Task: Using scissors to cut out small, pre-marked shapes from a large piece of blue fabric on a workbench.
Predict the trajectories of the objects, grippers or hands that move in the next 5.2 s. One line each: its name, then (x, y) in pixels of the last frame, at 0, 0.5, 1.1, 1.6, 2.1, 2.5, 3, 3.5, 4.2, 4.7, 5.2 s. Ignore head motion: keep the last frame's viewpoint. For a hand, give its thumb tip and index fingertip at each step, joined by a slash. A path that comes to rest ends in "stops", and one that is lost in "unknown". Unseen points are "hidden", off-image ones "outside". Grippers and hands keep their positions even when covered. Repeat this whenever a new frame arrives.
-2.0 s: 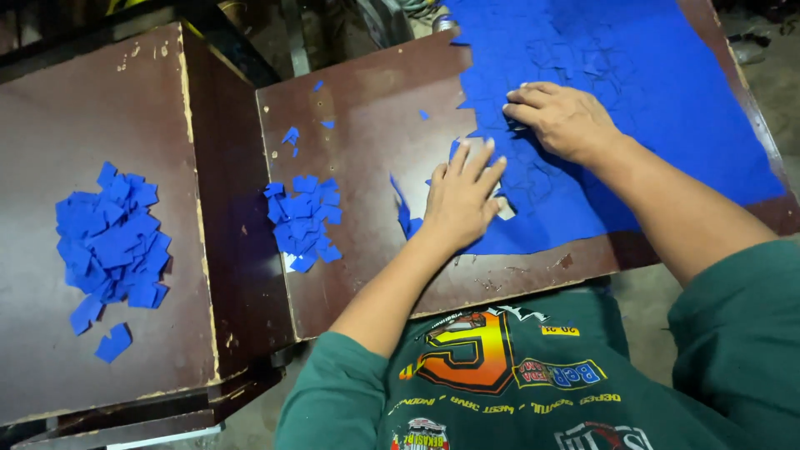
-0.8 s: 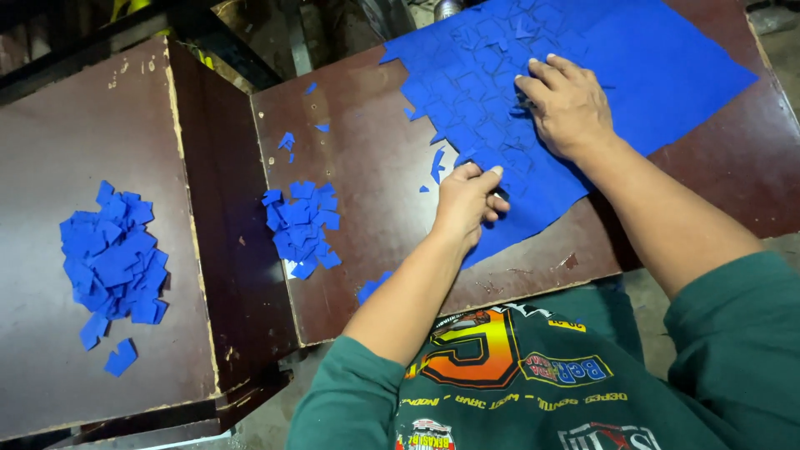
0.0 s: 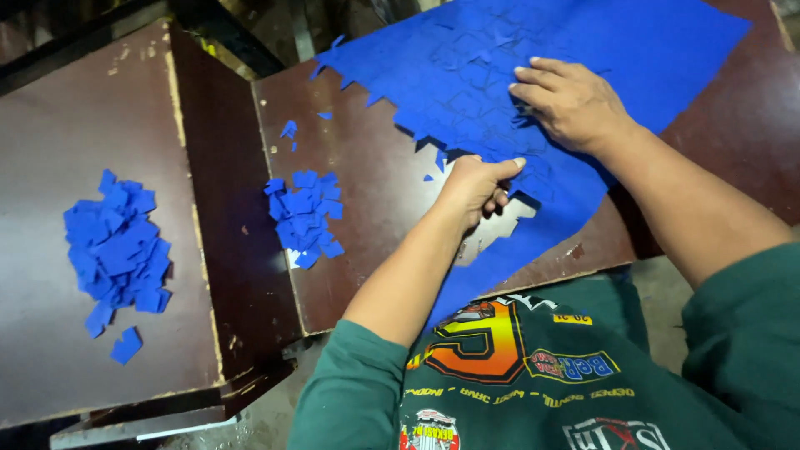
large blue fabric sheet: (525, 81) (532, 77) (534, 66) (528, 82) (528, 65) (540, 66) (553, 59) (566, 64) (508, 68) (482, 55) (524, 59)
red-handled scissors: hidden hidden (597, 112) (600, 154) (603, 195) (606, 227) (570, 209) (601, 205) (576, 99) hidden hidden
left hand: (526, 160)/(497, 170) (538, 176)/(517, 184) (532, 160)/(520, 175) (505, 133)/(488, 151) (544, 161)/(540, 171) (570, 134)/(560, 141) (578, 126)/(567, 130) (592, 146)/(571, 158) (534, 163)/(546, 192) (540, 162)/(542, 177) (543, 129)/(532, 146)
right hand: (525, 102)/(513, 87) (527, 99)/(516, 74) (587, 111)/(580, 92) (568, 136)/(569, 119) (576, 127)/(569, 105) (609, 188)/(581, 185) (594, 180)/(573, 169) (615, 175)/(591, 170) (561, 109)/(585, 71) (532, 109)/(531, 73) (565, 203)/(544, 188)

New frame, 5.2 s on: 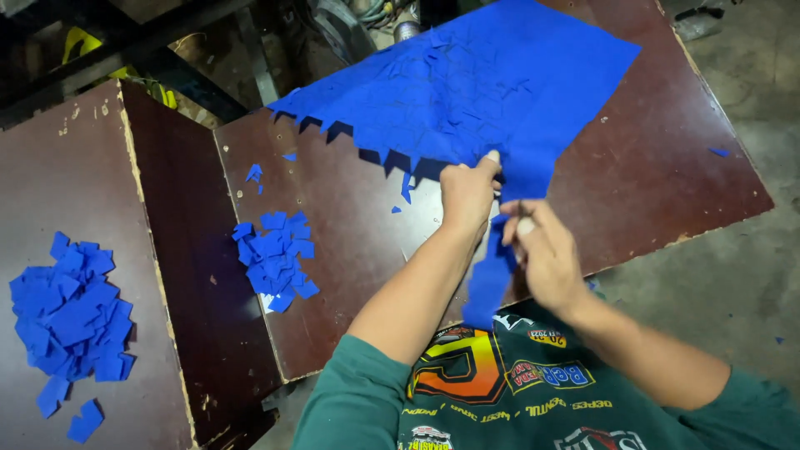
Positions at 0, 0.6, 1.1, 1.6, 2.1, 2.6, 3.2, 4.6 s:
large blue fabric sheet: (472, 94) (486, 96) stops
red-handled scissors: hidden (518, 208) (529, 191) (533, 191) (533, 191) (537, 185) (537, 184) (522, 216)
left hand: (497, 156)/(490, 172) (516, 151)/(498, 171) (521, 150)/(520, 171) (522, 152)/(517, 177) (527, 151)/(519, 180) (528, 152)/(530, 179) (524, 155)/(525, 182) (500, 172)/(502, 191)
right hand: (525, 224)/(504, 211) (531, 189)/(513, 186) (541, 174)/(523, 180) (543, 175)/(522, 181) (537, 173)/(516, 181) (534, 174)/(511, 183) (527, 175)/(504, 188) (528, 204)/(505, 212)

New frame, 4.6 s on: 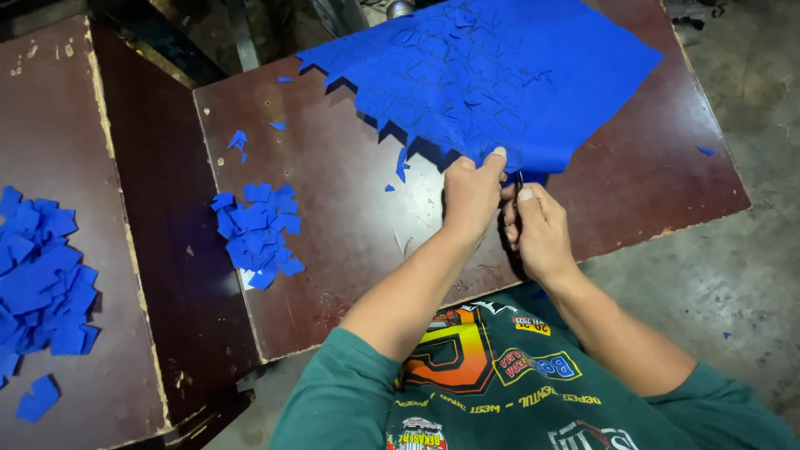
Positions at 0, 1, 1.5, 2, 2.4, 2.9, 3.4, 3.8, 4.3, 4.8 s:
large blue fabric sheet: (494, 81) (498, 84) (499, 84) (501, 86) (501, 88) (491, 104) (462, 112) (454, 115) stops
red-handled scissors: (518, 202) (529, 189) (529, 184) (530, 181) (530, 179) (529, 224) (472, 238) (455, 238) (445, 243) (457, 205)
left hand: (499, 156)/(499, 176) (512, 162)/(514, 187) (509, 164)/(511, 187) (507, 167)/(505, 193) (507, 172)/(511, 194) (470, 193)/(464, 207) (429, 200)/(429, 203) (411, 200)/(415, 205) (409, 202)/(411, 208) (404, 197)/(407, 192)
right hand: (525, 191)/(501, 198) (535, 183)/(511, 192) (532, 181)/(512, 192) (532, 180)/(515, 197) (530, 178)/(516, 195) (519, 198)/(503, 203) (457, 217)/(449, 233) (442, 220)/(437, 238) (432, 222)/(424, 236) (445, 180)/(433, 188)

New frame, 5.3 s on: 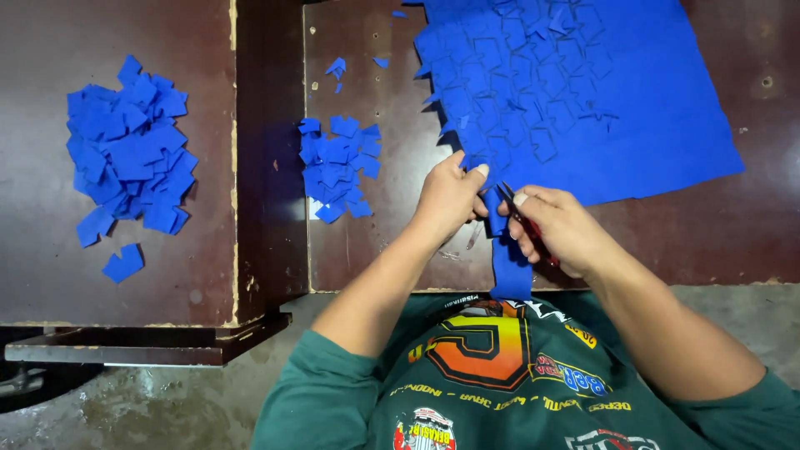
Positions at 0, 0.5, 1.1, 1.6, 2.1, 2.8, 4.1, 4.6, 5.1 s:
red-handled scissors: (524, 221) (511, 224) (505, 219) (503, 220) (500, 216) (497, 220) (493, 212) (487, 203) (487, 202)
left hand: (484, 170)/(486, 162) (478, 167)/(480, 165) (470, 168)/(475, 172) (472, 170)/(476, 172) (470, 165)/(473, 175) (459, 164)/(462, 172) (465, 162)/(467, 183) (459, 167)/(461, 180) (460, 167)/(461, 180)
right hand: (514, 199)/(501, 213) (501, 198)/(490, 212) (498, 196)/(482, 209) (493, 194)/(480, 208) (491, 189)/(479, 201) (487, 193)/(476, 212) (487, 182)/(475, 197) stops

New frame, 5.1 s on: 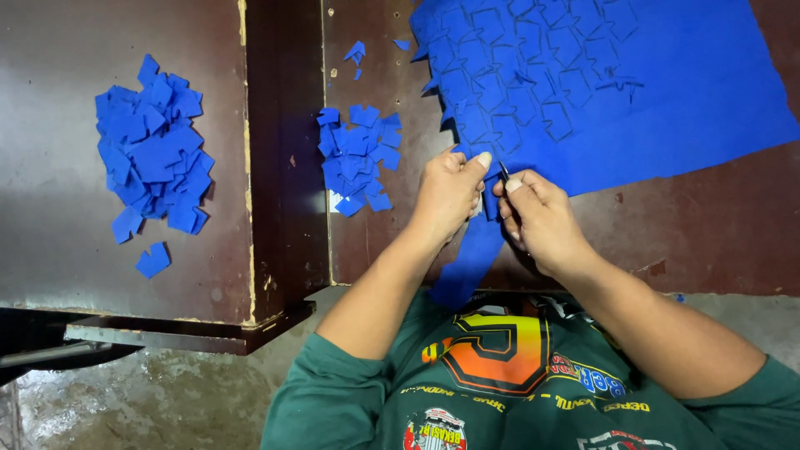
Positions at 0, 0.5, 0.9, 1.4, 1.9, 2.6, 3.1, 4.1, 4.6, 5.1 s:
large blue fabric sheet: (595, 82) (594, 83) (592, 87) (589, 87) (590, 86) (590, 89) (589, 90) (647, 120) (660, 126) (623, 118)
red-handled scissors: (512, 198) (512, 198) (509, 197) (508, 196) (509, 190) (504, 186) (500, 184) (647, 154) (575, 156) (519, 155)
left hand: (484, 159)/(486, 173) (483, 160)/(485, 177) (484, 164)/(485, 177) (482, 162)/(483, 175) (485, 165)/(488, 177) (485, 170)/(486, 182) (486, 174)/(488, 180) (503, 144)/(506, 154) (502, 155)/(506, 155) (489, 155)/(480, 163)
right hand: (513, 182)/(496, 192) (511, 181)/(496, 192) (508, 183)/(493, 192) (507, 184)/(491, 194) (508, 178)/(495, 192) (501, 172)/(492, 195) (499, 174)/(492, 196) (668, 141)/(658, 138) (581, 150)/(561, 152) (523, 146)/(512, 134)

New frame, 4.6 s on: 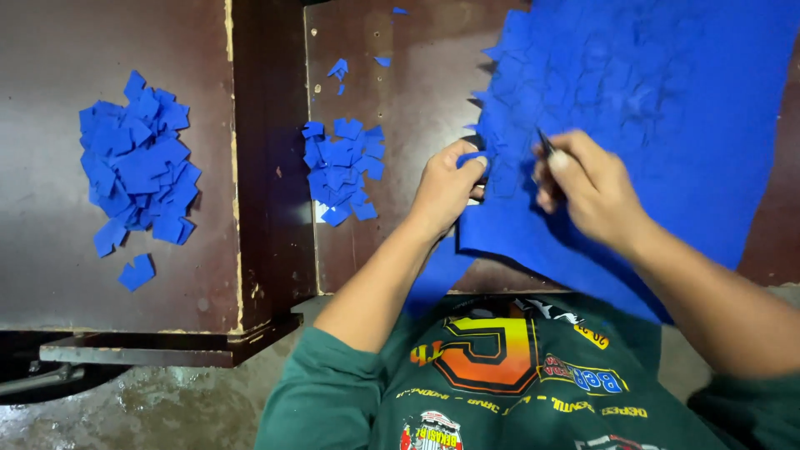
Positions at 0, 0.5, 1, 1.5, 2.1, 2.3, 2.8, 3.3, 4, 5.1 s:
large blue fabric sheet: (625, 131) (591, 124) (620, 116) (611, 96) (609, 93) (609, 91) (609, 89) (602, 90) stops
red-handled scissors: (550, 160) (498, 161) (531, 158) (521, 105) (506, 163) (505, 162) (493, 150) (489, 148) (482, 145) (474, 137)
left hand: (482, 162)/(486, 163) (470, 161)/(462, 170) (487, 146)/(488, 135) (474, 130)/(472, 118) (458, 120)/(464, 127) (458, 119)/(464, 125) (463, 138)/(463, 127) (464, 147)/(465, 126) (462, 152)/(463, 130) (458, 156)/(466, 132)
right hand: (555, 154)/(537, 157) (501, 152)/(490, 141) (528, 114)/(519, 116) (526, 94)/(514, 87) (490, 146)/(485, 159) (488, 143)/(485, 160) (482, 138)/(485, 159) (488, 142)/(483, 157) (478, 137)/(483, 157) (475, 138)/(475, 154)

